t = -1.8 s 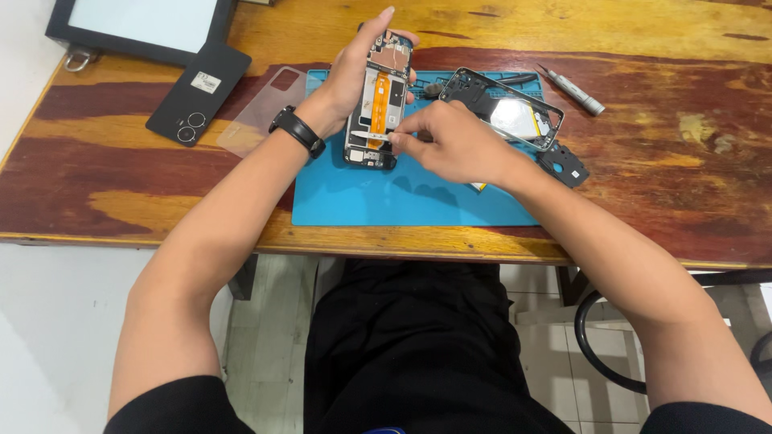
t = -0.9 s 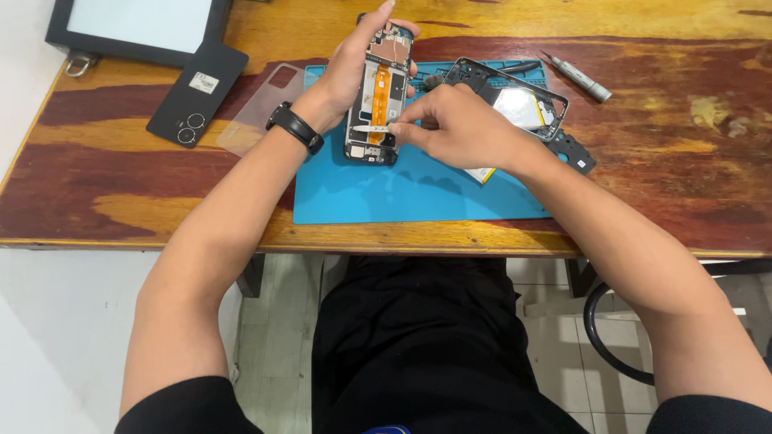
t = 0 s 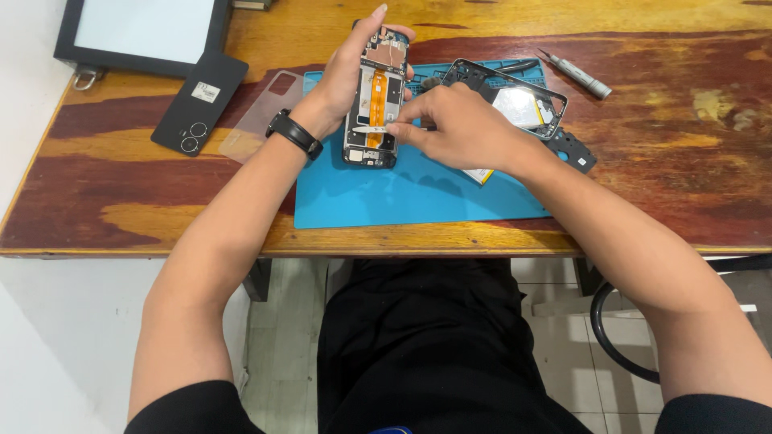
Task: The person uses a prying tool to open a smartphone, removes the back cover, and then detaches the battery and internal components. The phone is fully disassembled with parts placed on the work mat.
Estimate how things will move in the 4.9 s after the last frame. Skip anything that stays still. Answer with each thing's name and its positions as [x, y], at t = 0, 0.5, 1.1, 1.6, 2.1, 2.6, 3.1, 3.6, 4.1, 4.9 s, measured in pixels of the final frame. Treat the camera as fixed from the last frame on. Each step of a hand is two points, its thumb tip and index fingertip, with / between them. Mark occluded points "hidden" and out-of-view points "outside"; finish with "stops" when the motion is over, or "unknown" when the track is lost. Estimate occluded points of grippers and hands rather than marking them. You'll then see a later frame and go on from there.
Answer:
metal pry tool with blue handle: [396, 129] [392, 132] [394, 127] [393, 119] [397, 113] [420, 98] [458, 62] [473, 57] [474, 56] [484, 50]
left hand: [374, 12]/[411, 37] [371, 11]/[411, 36] [369, 10]/[410, 35] [374, 14]/[411, 43] [374, 14]/[412, 41] [364, 7]/[415, 42] outside/[420, 42] [376, 3]/[424, 53] [372, 6]/[424, 55] [377, 8]/[421, 63]
right hand: [393, 132]/[401, 138] [388, 133]/[395, 139] [386, 129]/[397, 129] [390, 132]/[399, 116] [388, 117]/[400, 116] [400, 100]/[420, 107] [443, 60]/[471, 71] [458, 56]/[485, 67] [458, 54]/[484, 68] [468, 51]/[495, 56]

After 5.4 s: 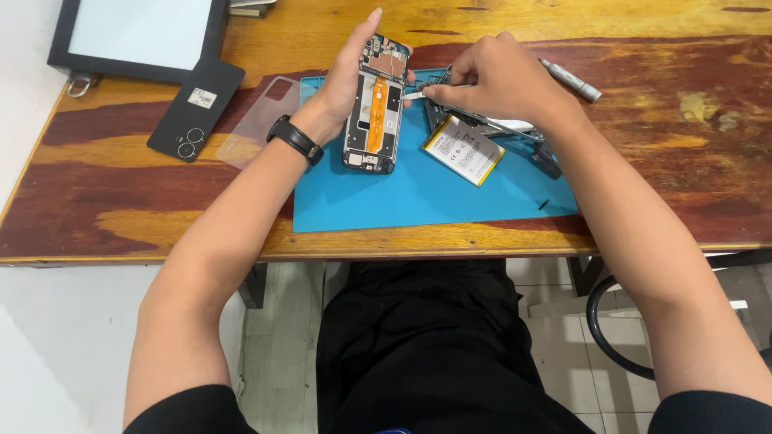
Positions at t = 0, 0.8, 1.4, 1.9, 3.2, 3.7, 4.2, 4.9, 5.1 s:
metal pry tool with blue handle: [444, 90] [457, 82] [461, 81] [414, 112] [450, 118] [431, 110] [430, 106] [421, 106] [423, 108]
left hand: [372, 17]/[412, 53] [401, 36]/[423, 50] [404, 42]/[432, 48] [391, 29]/[411, 58] [387, 33]/[423, 50] [399, 37]/[420, 61] [397, 37]/[420, 64] [390, 38]/[412, 61] [390, 37]/[413, 61]
right hand: [434, 97]/[460, 93] [435, 100]/[463, 77] [436, 103]/[466, 79] [426, 119]/[409, 101] [433, 136]/[446, 121] [419, 138]/[423, 110] [417, 145]/[422, 117] [412, 138]/[419, 114] [413, 141]/[414, 112]

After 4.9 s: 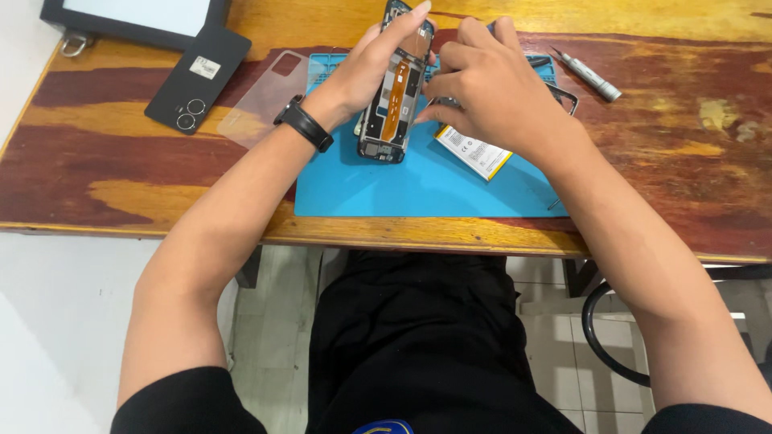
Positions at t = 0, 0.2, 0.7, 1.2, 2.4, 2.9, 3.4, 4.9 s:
opened phone chassis with orange flex cable: [397, 86] [398, 86] [404, 92] [406, 92] [407, 90] [410, 90] [409, 88] [362, 66]
metal pry tool with blue handle: [439, 92] [441, 94] [447, 89] [437, 95] [434, 98] [429, 97] [425, 108] [430, 103]
left hand: [414, 14]/[433, 43] [414, 14]/[434, 42] [413, 18]/[440, 43] [412, 28]/[447, 34] [418, 25]/[447, 44] [425, 30]/[450, 53] [422, 27]/[446, 44] outside
right hand: [427, 124]/[436, 100] [427, 128]/[431, 98] [436, 136]/[440, 109] [424, 143]/[430, 113] [419, 139]/[435, 103] [416, 132]/[435, 95] [408, 148]/[430, 116] [406, 119]/[436, 105]

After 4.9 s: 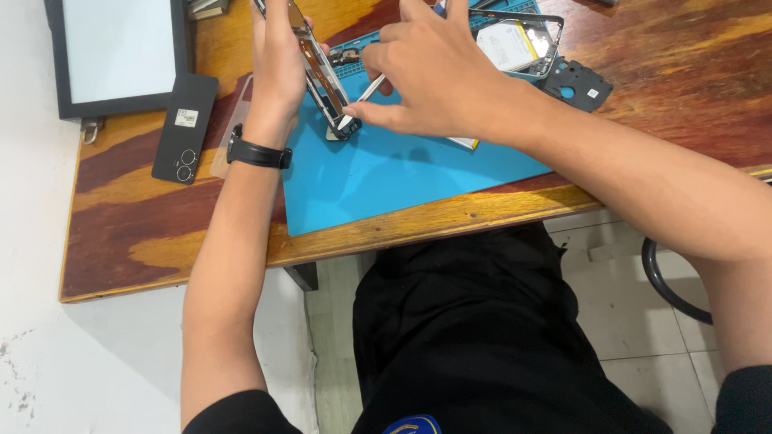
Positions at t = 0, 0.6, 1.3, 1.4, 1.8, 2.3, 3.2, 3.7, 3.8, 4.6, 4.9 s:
metal pry tool with blue handle: [380, 81] [382, 83] [367, 86] [368, 86] [373, 67] [383, 77] [367, 83] [377, 76] [377, 78] [376, 76] [374, 64]
left hand: outside outside/[291, 6] outside/[291, 7] outside/[292, 7] outside/[295, 7] outside/[294, 5] outside/[294, 10] stops

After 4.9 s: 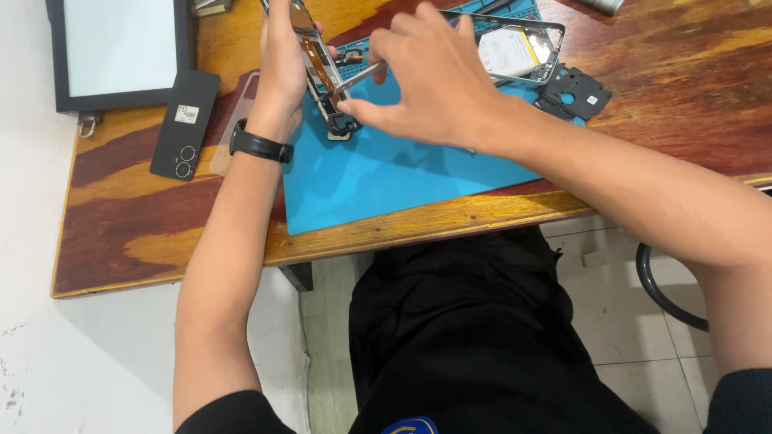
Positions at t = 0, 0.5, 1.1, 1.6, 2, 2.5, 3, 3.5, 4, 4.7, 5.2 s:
metal pry tool with blue handle: [379, 66] [373, 82] [371, 86] [379, 63] [380, 68] [383, 79] stops
left hand: outside/[305, 10] outside outside outside/[311, 7] outside/[334, 12] outside/[324, 24] outside/[310, 24] stops
right hand: [357, 111]/[389, 77] [350, 128]/[384, 95] [353, 133]/[385, 101] [374, 97]/[395, 76] [377, 98]/[394, 76] [372, 89]/[383, 71] [372, 91]/[392, 82] [374, 99]/[395, 85] [371, 94]/[387, 73] stops

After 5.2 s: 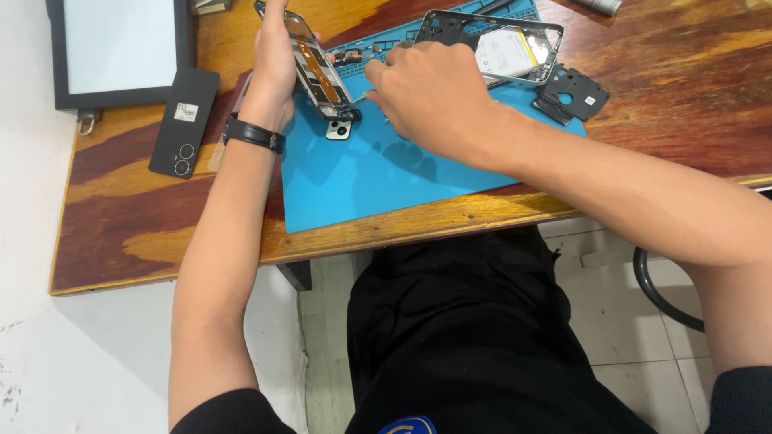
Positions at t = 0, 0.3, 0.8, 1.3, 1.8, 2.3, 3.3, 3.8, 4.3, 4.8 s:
metal pry tool with blue handle: [386, 86] [386, 86] [387, 86] [387, 86] [388, 89] [388, 87] [391, 97] [391, 101] [388, 112] [388, 119]
right hand: [372, 101]/[387, 79] [372, 99]/[387, 75] [373, 98]/[387, 78] [373, 97]/[388, 78] [372, 102]/[387, 83] [372, 98]/[389, 83] [399, 107]/[394, 94] [399, 110]/[398, 103] [394, 122]/[388, 109] [370, 130]/[386, 115]

